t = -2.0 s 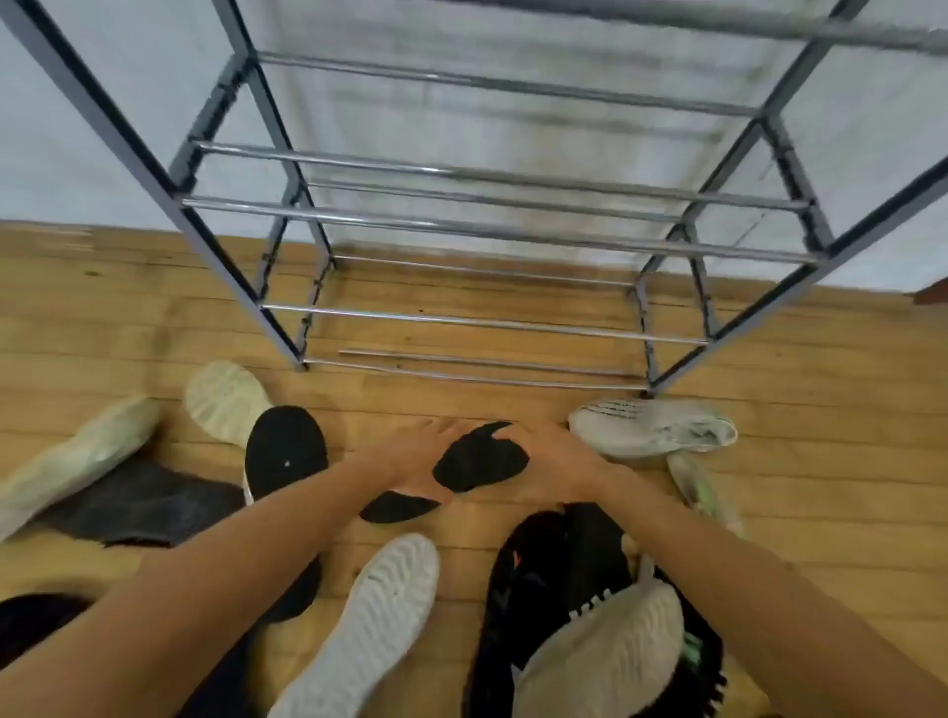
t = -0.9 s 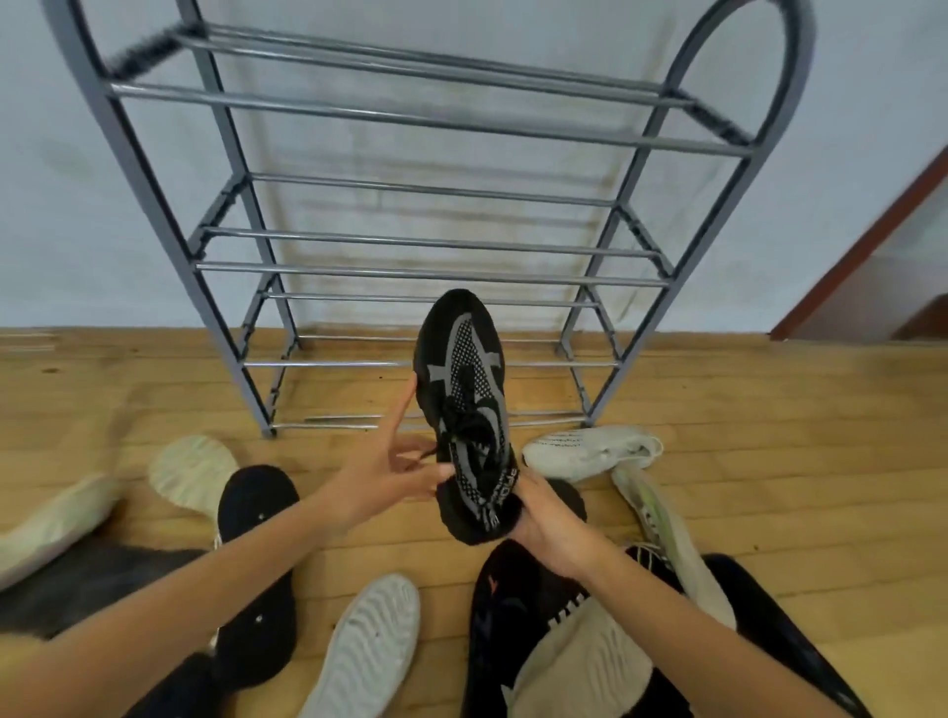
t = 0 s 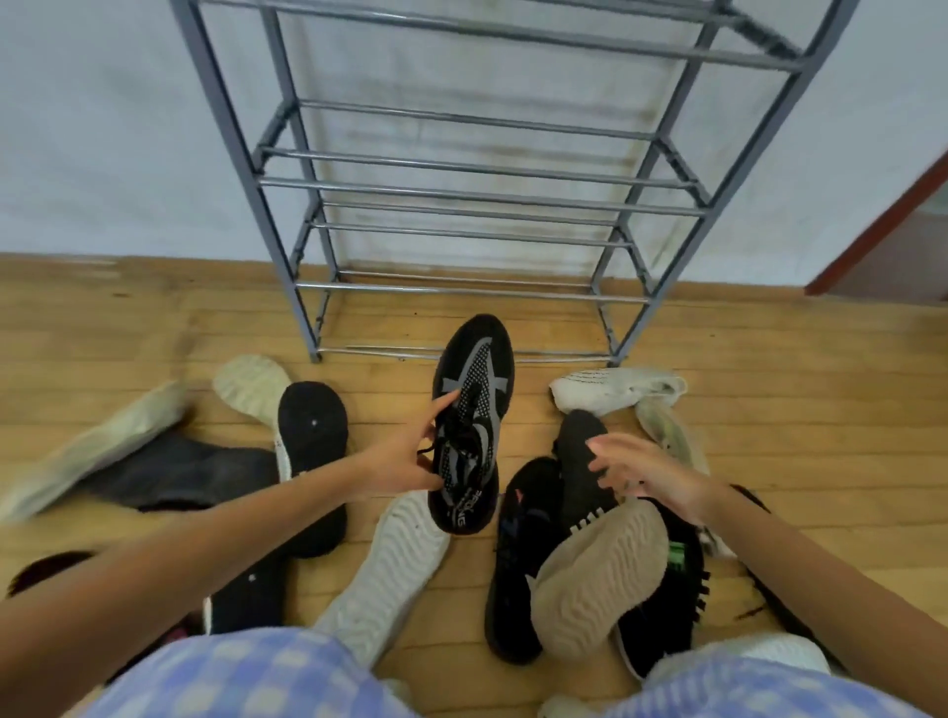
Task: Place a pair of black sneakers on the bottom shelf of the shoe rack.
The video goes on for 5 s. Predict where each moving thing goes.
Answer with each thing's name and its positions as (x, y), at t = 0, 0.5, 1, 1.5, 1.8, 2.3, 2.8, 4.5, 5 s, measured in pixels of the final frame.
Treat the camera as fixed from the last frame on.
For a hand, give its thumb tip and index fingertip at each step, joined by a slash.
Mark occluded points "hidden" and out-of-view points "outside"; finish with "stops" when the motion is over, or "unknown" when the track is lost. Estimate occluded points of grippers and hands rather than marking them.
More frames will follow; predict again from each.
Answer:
black sneaker with gray pattern: (470, 423) (255, 452) (87, 490) (104, 476) (37, 486) (165, 462) (72, 457) (378, 436) (489, 445)
black sneaker with red tabs: (181, 474) (181, 474) (181, 474) (194, 471) (220, 464) (263, 422) (259, 460) (262, 452) (262, 452)
white knit sneaker with green stripes: (311, 466) (311, 466) (311, 466) (311, 466) (342, 457) (394, 441) stops
left hand: (444, 487)/(461, 390) (240, 519)/(240, 419) (77, 563)/(68, 463) (102, 544)/(78, 450) (34, 563)/(5, 458) (165, 534)/(137, 437) (88, 541)/(44, 437) (358, 495)/(365, 414) (463, 488)/(488, 411)
right hand: (590, 443)/(585, 450) (423, 472)/(416, 455) (220, 503)/(211, 447) (225, 518)/(207, 460) (239, 459)/(228, 437) (288, 445)/(268, 445) (285, 460)/(254, 471) (498, 410)/(469, 388) (556, 423)/(594, 405)

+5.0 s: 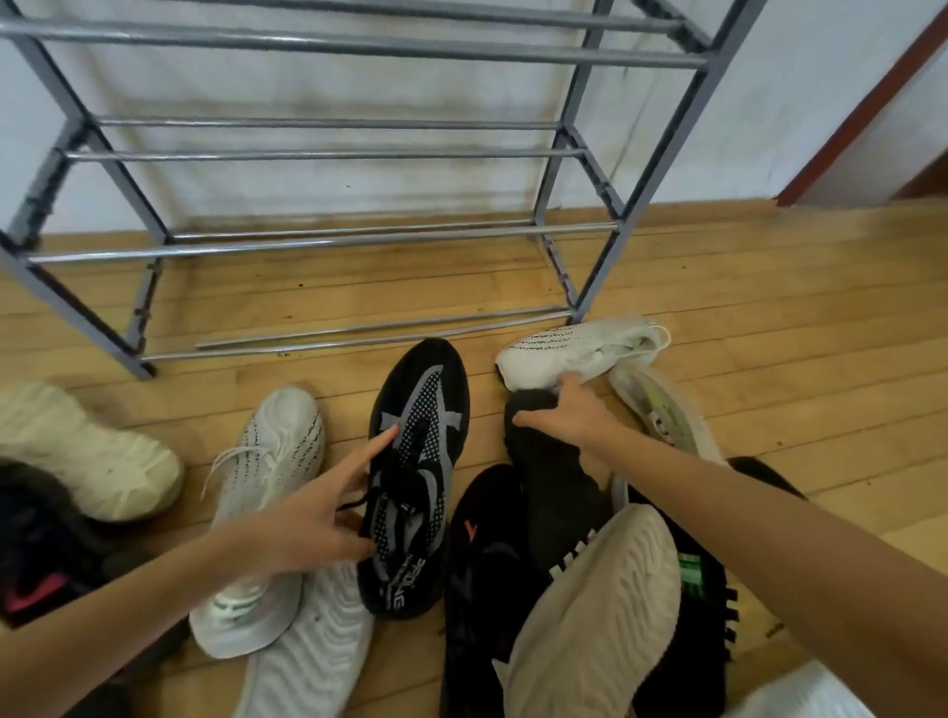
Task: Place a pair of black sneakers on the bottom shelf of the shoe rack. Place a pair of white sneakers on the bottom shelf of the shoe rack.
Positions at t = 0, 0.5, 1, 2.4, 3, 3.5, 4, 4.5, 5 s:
black sneaker with gray pattern: (413, 477) (408, 483) (354, 437) (299, 470) (213, 286) (217, 288) (211, 283) stops
black sneaker with gray pattern: (557, 477) (543, 478) (499, 413) (413, 450) (262, 265) (300, 277) (298, 269) stops
white knit sneaker with green stripes: (264, 515) (264, 515) (264, 515) (264, 515) (264, 515) (264, 515) (261, 518) (273, 515) (322, 409)
white knit sneaker with green stripes: (581, 352) (581, 352) (581, 352) (581, 352) (581, 352) (581, 352) (585, 362) (569, 396) (475, 389)
left hand: (380, 553)/(405, 424) (377, 554)/(404, 425) (318, 517)/(342, 392) (247, 568)/(272, 390) (176, 311)/(191, 285) (188, 299)/(195, 275) (262, 508)/(259, 413) (262, 536)/(279, 441) (310, 444)/(298, 345)
right hand: (511, 416)/(558, 379) (529, 422)/(513, 400) (524, 512)/(525, 475) (438, 474)/(417, 363) (277, 244)/(276, 235) (309, 303)/(335, 280) (569, 374)/(553, 334) (569, 387)/(554, 365) (483, 371)/(477, 371)

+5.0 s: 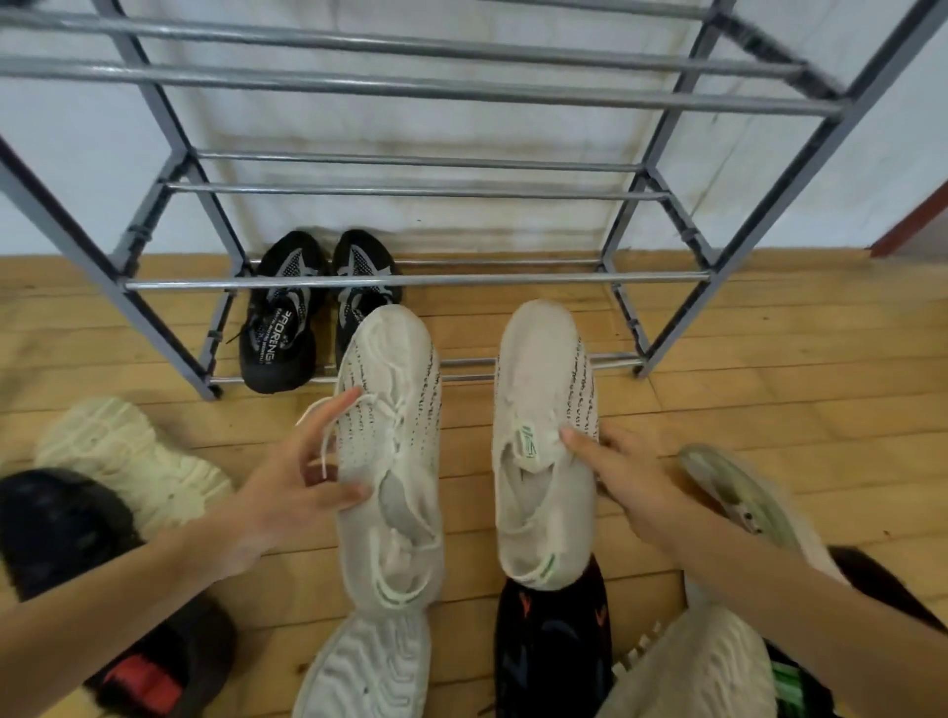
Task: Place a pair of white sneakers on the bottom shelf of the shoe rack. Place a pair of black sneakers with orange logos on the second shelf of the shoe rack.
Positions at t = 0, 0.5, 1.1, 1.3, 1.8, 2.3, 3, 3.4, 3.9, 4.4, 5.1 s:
white knit sneaker with green stripes: (390, 459) (488, 321) (510, 309) stops
white knit sneaker with green stripes: (544, 444) (568, 328) (572, 306) (572, 296) stops
black sneaker with orange logos: (552, 648) (552, 648) (552, 648) (552, 648) outside (656, 625) outside outside (898, 663) (778, 464) (539, 406)
black sneaker with orange logos: outside outside outside outside outside outside outside outside outside outside (690, 461)
left hand: (372, 494)/(369, 388) (473, 339)/(456, 280) (506, 324)/(497, 301) (503, 373)/(495, 315) (548, 692)/(526, 575) (607, 609)/(616, 505) (852, 646)/(872, 557) (872, 660)/(864, 554) (840, 622)/(844, 531) (738, 457)/(726, 378) (515, 404)/(480, 320)
right hand: (557, 428)/(549, 426) (568, 320)/(572, 331) (586, 301)/(598, 289) (611, 342)/(617, 320) (549, 632)/(586, 582) (677, 518)/(656, 514) outside (936, 660)/(875, 690) outside/(937, 676) outside (701, 459)/(695, 427)

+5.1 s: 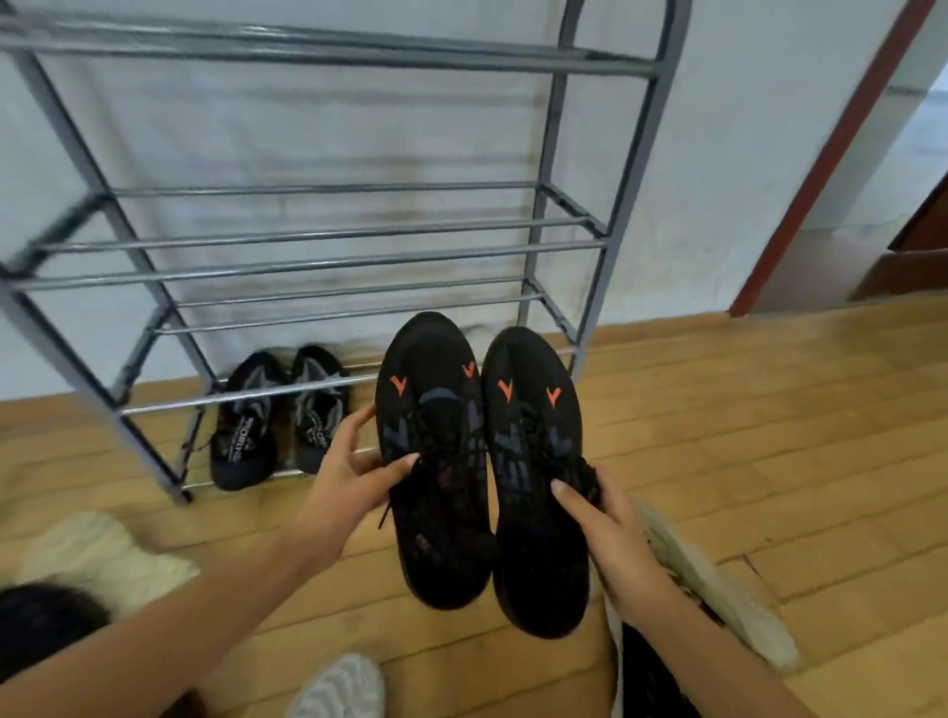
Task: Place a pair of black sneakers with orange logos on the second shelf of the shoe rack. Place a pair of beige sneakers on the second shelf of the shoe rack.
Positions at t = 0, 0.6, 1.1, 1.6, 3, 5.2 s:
black sneaker with orange logos: (434, 459) (209, 370) (205, 348) (198, 342) stops
black sneaker with orange logos: (535, 481) (299, 362) (280, 334) (283, 326) stops
beige sneaker with lettered tongue: (107, 563) (107, 563) (107, 563) (107, 563) (266, 552) (259, 589)
left hand: (416, 460)/(390, 404) (171, 357)/(183, 333) (175, 322)/(179, 314) (214, 558)/(148, 513) (267, 556)/(266, 532) unknown
right hand: (551, 481)/(551, 460) (306, 340)/(304, 341) (287, 326)/(305, 314) (295, 483)/(300, 451) (284, 574)/(304, 522) (302, 641)/(287, 541)

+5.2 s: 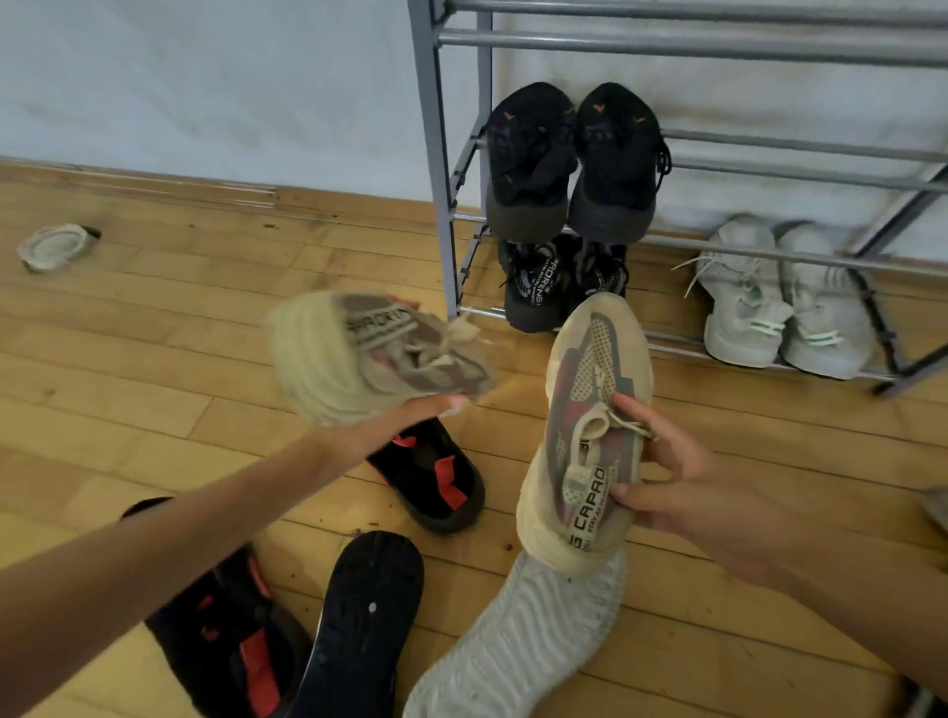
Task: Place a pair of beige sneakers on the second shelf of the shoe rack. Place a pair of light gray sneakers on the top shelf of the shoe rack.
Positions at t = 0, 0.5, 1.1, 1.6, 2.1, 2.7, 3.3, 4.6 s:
beige sneaker with lettered tongue: (588, 432) (674, 454) (696, 454) (712, 407) (764, 418) (946, 319) (922, 188) outside
beige sneaker with lettered tongue: hidden (569, 439) (600, 451) (611, 437) (666, 406) (839, 290) (828, 177) (855, 209)
right hand: (606, 496)/(600, 395) (690, 513)/(679, 414) (725, 520)/(701, 418) (735, 477)/(718, 378) (796, 492)/(776, 380) outside outside/(944, 191) outside

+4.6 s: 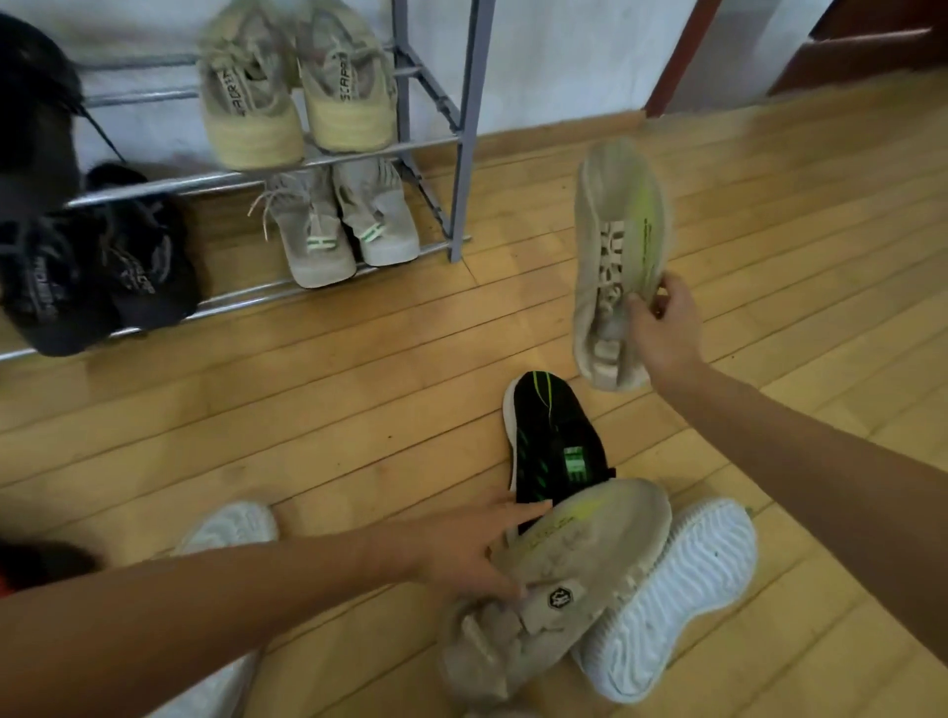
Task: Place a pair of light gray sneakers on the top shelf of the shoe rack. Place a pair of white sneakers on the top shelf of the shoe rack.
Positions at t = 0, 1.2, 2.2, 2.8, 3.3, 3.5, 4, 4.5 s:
light gray sneaker with black badge: (555, 588) (530, 587) (535, 569) (320, 247) outside outside outside hidden
light gray laced sneaker: (619, 266) (534, 319) (539, 322) (457, 272) (29, 46) outside outside outside
left hand: (535, 590)/(551, 492) (505, 617)/(556, 508) (500, 601)/(552, 493) (320, 334)/(273, 200) outside outside outside (112, 471)/(77, 369)
right hand: (631, 296)/(638, 281) (552, 341)/(543, 324) (558, 344)/(549, 329) (475, 289)/(460, 282) (86, 62)/(105, 64) outside outside (20, 299)/(9, 264)

